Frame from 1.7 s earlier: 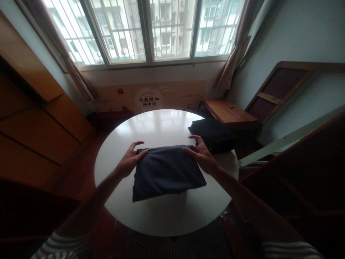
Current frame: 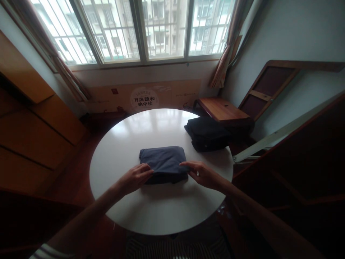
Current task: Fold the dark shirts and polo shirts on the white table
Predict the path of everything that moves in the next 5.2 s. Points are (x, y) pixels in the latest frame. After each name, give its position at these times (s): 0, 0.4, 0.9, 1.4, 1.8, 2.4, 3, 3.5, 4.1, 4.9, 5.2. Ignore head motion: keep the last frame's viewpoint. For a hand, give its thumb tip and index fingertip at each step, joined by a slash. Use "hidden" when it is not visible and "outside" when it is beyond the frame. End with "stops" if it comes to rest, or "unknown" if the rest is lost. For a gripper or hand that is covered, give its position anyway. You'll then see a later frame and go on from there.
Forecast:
navy blue shirt: (163, 164) (163, 165) (163, 166) (162, 164) (162, 163) (160, 165) (163, 167) (161, 168) (200, 127) (204, 131) (210, 132)
left hand: (149, 175)/(154, 173) (147, 182)/(153, 174) (140, 185)/(153, 180) (148, 149)/(141, 154) (147, 145)/(142, 150) (184, 179)/(185, 176) (161, 170)/(159, 156) (151, 159)/(148, 158) (197, 104)/(194, 103) (220, 139)/(217, 131) (187, 164)/(190, 162)
right hand: (189, 171)/(180, 165) (185, 177)/(184, 176) (180, 144)/(181, 150) (147, 188)/(151, 178) (149, 184)/(154, 181) (174, 144)/(176, 149) (166, 163)/(162, 153) (170, 156)/(176, 155) (213, 124)/(219, 120) (193, 120)/(194, 117) (187, 122)/(183, 124)

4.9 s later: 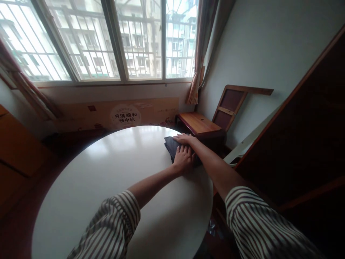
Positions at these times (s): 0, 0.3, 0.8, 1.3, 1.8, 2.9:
left hand: (196, 155)/(193, 147) (165, 189)/(169, 186) (130, 176)/(136, 169) (139, 195)/(137, 168) stops
right hand: (171, 138)/(172, 135) (165, 141)/(161, 143) (154, 174)/(151, 170) (149, 197)/(150, 167) stops

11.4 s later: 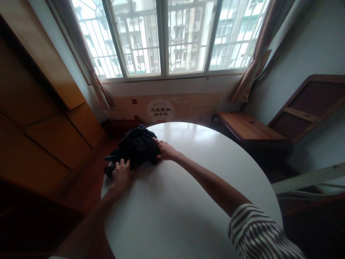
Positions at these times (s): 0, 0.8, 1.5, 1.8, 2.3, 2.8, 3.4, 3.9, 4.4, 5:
bundle of dark shirts: (135, 149) (140, 161) stops
black polo shirt: hidden hidden hidden hidden hidden hidden hidden (151, 138) (214, 200) (205, 197)
left hand: (132, 167)/(129, 161) (174, 175)/(177, 165) (178, 187)/(178, 166) (179, 194)/(178, 167) unknown
right hand: (154, 154)/(152, 148) (203, 177)/(199, 166) (195, 188)/(194, 166) (194, 195)/(194, 166) (194, 195)/(194, 166) (194, 195)/(194, 166) (206, 179)/(213, 186) (208, 175)/(217, 181) unknown

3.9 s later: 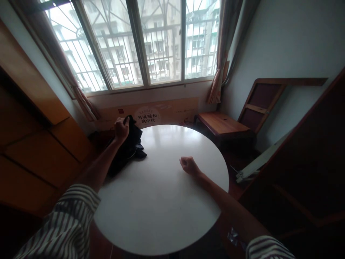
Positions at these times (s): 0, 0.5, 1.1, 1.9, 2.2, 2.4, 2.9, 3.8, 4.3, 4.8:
black polo shirt: (131, 138) (167, 167) (176, 177) (173, 176) (161, 183) (162, 186) (168, 191) (172, 169) (172, 169) (169, 166)
left hand: (129, 119)/(130, 123) (192, 173)/(197, 174) (140, 167)/(140, 161) (138, 156)/(129, 158) (132, 153)/(115, 146) (131, 153)/(120, 149) (145, 169)/(148, 154) unknown

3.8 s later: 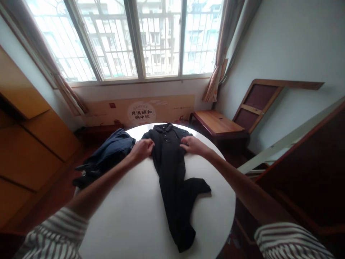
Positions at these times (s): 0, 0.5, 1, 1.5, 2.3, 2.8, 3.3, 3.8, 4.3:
black polo shirt: (172, 176) (174, 178) (171, 176) (169, 177) (174, 198) (176, 187) (177, 182) (174, 177) (174, 173)
right hand: (180, 145)/(180, 143) (187, 217)/(194, 233) (187, 204)/(181, 205) (192, 214)/(182, 194) (230, 248)/(205, 219) (184, 144)/(184, 140) (173, 137)/(174, 133) (165, 140)/(166, 135) (161, 220)/(154, 191)

